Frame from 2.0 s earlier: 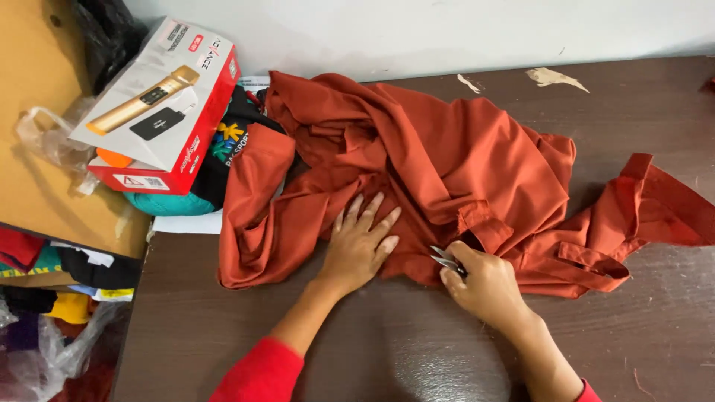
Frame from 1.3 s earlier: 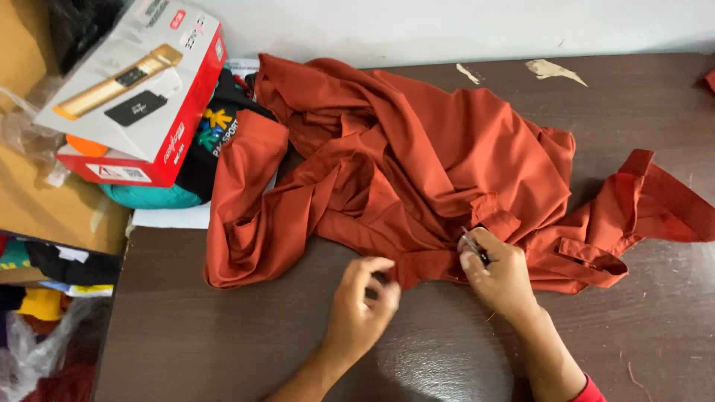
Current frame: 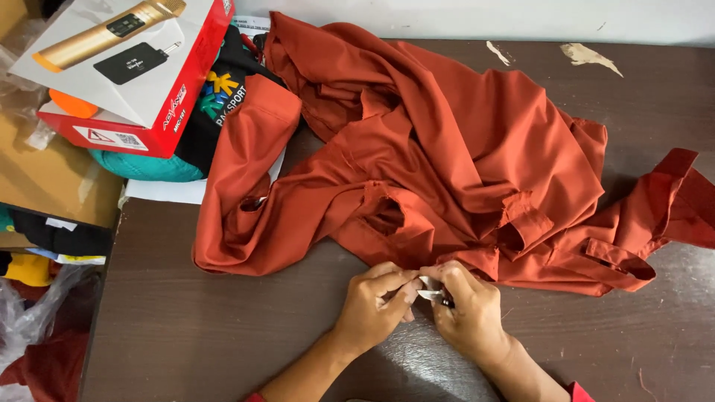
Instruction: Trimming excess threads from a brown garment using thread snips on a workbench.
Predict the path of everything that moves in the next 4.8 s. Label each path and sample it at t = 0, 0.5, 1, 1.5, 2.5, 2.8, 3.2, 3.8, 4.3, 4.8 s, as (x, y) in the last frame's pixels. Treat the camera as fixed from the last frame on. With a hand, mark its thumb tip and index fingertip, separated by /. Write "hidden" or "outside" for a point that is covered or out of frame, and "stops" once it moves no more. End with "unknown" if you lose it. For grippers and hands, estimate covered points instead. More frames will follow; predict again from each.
rust-brown garment: (430, 168) (431, 166) (435, 166) (433, 166) (432, 165) (434, 166) (432, 166) (431, 166) (427, 181) (519, 189)
thread snips: (438, 294) (431, 281) (432, 271) (433, 275) (435, 281) (443, 271) (445, 271) (463, 277) hidden hidden
left hand: (418, 285)/(422, 281) (404, 268)/(410, 259) (404, 269)/(412, 260) (406, 272)/(410, 261) (395, 272)/(399, 285) (401, 274)/(400, 272) (394, 266)/(398, 260) (394, 273)/(400, 273) (390, 244)/(365, 230) (493, 214)/(433, 205)
right hand: (446, 291)/(427, 274) (413, 291)/(423, 276) (422, 282)/(434, 270) (427, 280)/(431, 272) (423, 294)/(436, 278) (435, 280)/(443, 271) (432, 282)/(441, 268) (436, 278)/(442, 240) (601, 270)/(599, 275) unknown

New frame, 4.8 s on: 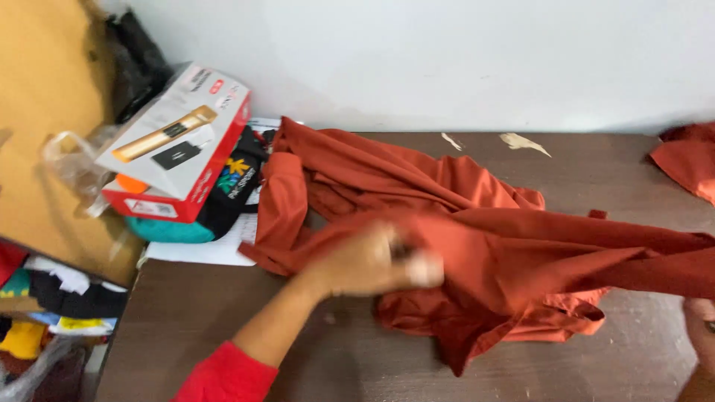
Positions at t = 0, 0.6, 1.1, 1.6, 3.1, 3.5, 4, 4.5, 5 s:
rust-brown garment: (452, 240) (481, 236) (413, 246) (410, 229) (422, 244) (430, 222) (436, 220) (424, 212) (419, 212)
thread snips: hidden (712, 258) (540, 323) (603, 289) (520, 282) (532, 242) (559, 339) (609, 327) (609, 327)
left hand: (433, 257)/(397, 256) (586, 291)/(599, 235) (198, 208)/(152, 178) (301, 326)/(278, 336) (301, 284)/(298, 259) (304, 248)/(287, 229) (462, 329)/(449, 334) (399, 270)/(396, 275) (389, 270)/(384, 273)

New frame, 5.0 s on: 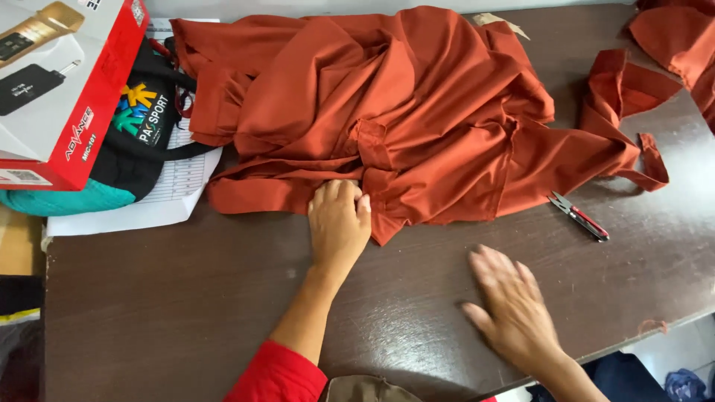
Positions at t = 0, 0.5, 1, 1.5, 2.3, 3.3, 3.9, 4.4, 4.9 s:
rust-brown garment: (391, 125) (409, 129) (407, 123) (407, 120) (406, 122) (408, 129) (418, 153) (416, 146) (424, 151)
thread snips: (580, 217) (580, 217) (580, 217) (580, 217) (580, 217) (580, 217) (576, 212) (525, 238) (467, 267)
left hand: (363, 198)/(358, 202) (368, 196)/(362, 198) (369, 196)/(363, 196) (372, 195)/(366, 196) (374, 196)/(368, 197) (395, 212)/(395, 216) (353, 266)/(358, 268) (256, 211)/(247, 195) (291, 226)/(311, 216)
right hand: (464, 308)/(474, 256) (579, 314)/(592, 287) (469, 280)/(485, 235) (521, 272)/(549, 237) (522, 272)/(549, 237) (504, 286)/(529, 245) (569, 237)/(571, 215) (582, 226)/(563, 241) (457, 268)/(454, 241)

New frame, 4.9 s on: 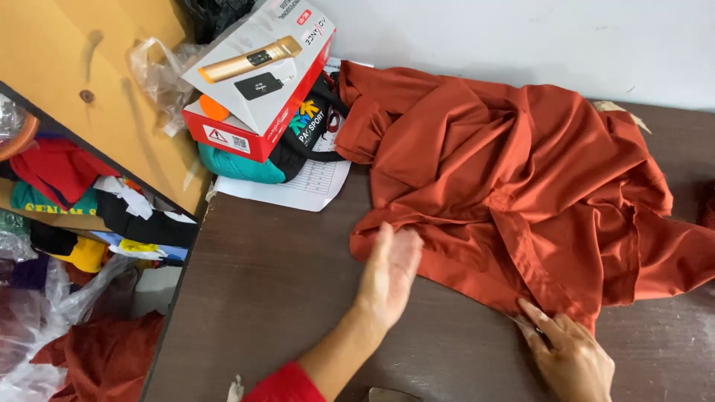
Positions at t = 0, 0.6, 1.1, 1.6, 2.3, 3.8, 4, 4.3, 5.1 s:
rust-brown garment: (520, 201) (517, 204) (506, 195) (508, 188) (509, 193) (554, 181) (559, 187) (554, 184) (542, 181)
thread snips: (534, 327) (507, 268) (433, 252) (428, 249) (426, 258) (663, 257) (622, 258) (537, 259) (459, 266)
left hand: (387, 231)/(402, 230) (400, 250)/(397, 254) (395, 243)/(387, 245) (412, 247)/(411, 257) (411, 262)/(408, 257) (373, 166)/(379, 157) (398, 219)/(409, 206) (415, 263)/(415, 234) (430, 262)/(432, 251)
right hand: (523, 325)/(526, 297) (491, 269)/(475, 264) (424, 260)/(430, 251) (418, 260)/(430, 259) (417, 269)/(426, 265) (660, 275)/(658, 253) (702, 304)/(658, 338) (515, 260)/(504, 246) (440, 259)/(439, 254)

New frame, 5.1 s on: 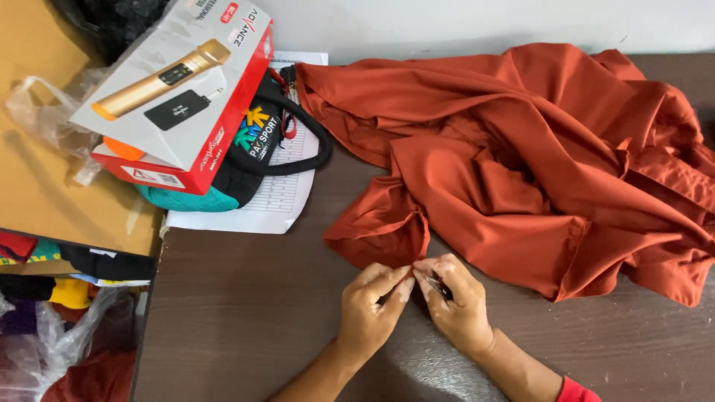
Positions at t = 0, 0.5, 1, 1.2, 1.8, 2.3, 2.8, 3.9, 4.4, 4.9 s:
thread snips: (439, 286) (424, 290) (426, 276) (429, 273) (447, 259) (455, 259) (445, 281) (431, 281) stops
left hand: (409, 280)/(410, 267) (397, 272)/(399, 260) (402, 278)/(408, 267) (403, 280)/(408, 269) (407, 292)/(417, 283) (407, 278)/(406, 279) (408, 285)/(410, 274) (397, 275)/(389, 266) (400, 278)/(393, 267) (401, 280)/(393, 271)
right hand: (420, 273)/(419, 268) (413, 294)/(418, 280) (413, 282)/(425, 272) (419, 277)/(418, 274) (426, 267)/(417, 259) (437, 262)/(427, 258) (421, 279)/(426, 267) (418, 286)/(424, 270) (420, 287)/(423, 270) (424, 284)/(424, 271)

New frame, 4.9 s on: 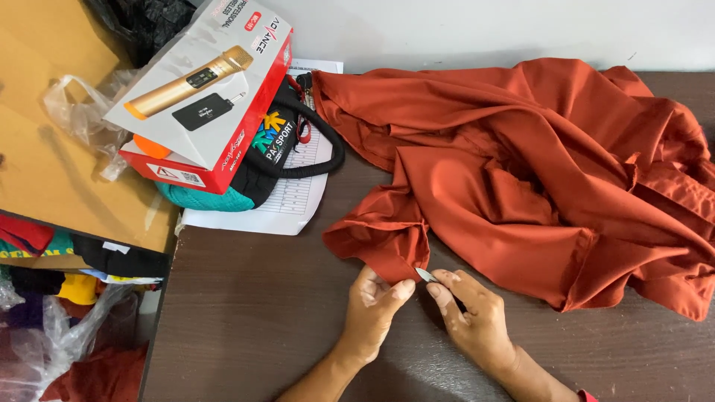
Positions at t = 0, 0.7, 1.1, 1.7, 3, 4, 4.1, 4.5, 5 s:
rust-brown garment: (527, 182) (527, 188) (529, 189) (553, 191) (537, 185) (536, 196) (537, 200) (542, 191) (547, 189)
thread snips: (437, 283) (457, 241) (415, 269) (522, 347) (457, 328) (473, 328) (475, 328) (483, 328) (463, 279)
left hand: (411, 284)/(403, 275) (396, 271)/(391, 261) (364, 249)/(346, 233) (384, 248)/(373, 248) (303, 215)/(321, 202) (458, 353)/(468, 317) (438, 349)/(458, 316) (342, 308)/(385, 301) (370, 272)/(365, 262)
right hand: (434, 288)/(434, 276) (441, 247)/(431, 235) (422, 277)/(409, 245) (503, 348)/(489, 327) (451, 340)/(446, 329) unknown

